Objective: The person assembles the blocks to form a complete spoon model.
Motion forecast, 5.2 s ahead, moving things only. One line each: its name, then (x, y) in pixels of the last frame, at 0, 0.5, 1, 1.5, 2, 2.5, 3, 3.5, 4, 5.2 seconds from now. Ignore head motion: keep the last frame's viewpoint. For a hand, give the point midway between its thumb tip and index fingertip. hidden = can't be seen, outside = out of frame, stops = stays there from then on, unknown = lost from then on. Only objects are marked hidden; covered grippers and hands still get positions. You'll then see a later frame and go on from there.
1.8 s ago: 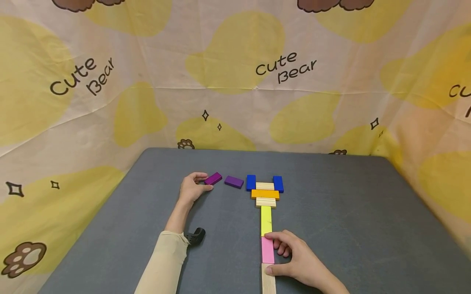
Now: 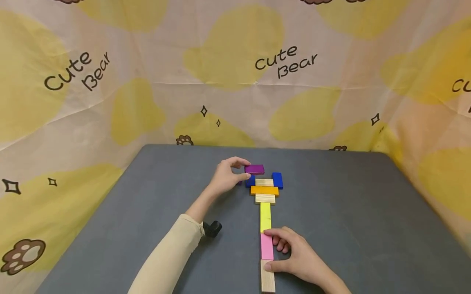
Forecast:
magenta-purple block: (255, 169) (260, 172) (263, 174) stops
left hand: (244, 169) (253, 171) (255, 171) (255, 173) (254, 172) (245, 169) (227, 171) (222, 176) (225, 178) (225, 185)

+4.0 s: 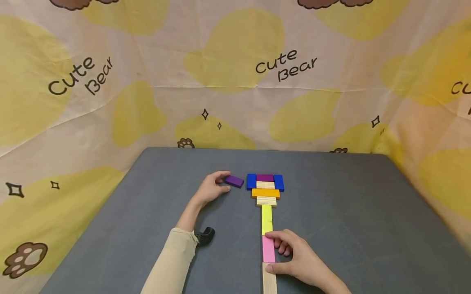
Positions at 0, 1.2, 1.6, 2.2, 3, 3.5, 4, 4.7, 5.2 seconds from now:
dark violet block: (234, 181) (237, 186) (236, 184) (235, 183) (240, 174) (258, 167) (263, 170) stops
left hand: (226, 180) (227, 187) (227, 186) (226, 183) (232, 174) (249, 166) (255, 169) (254, 168) unknown

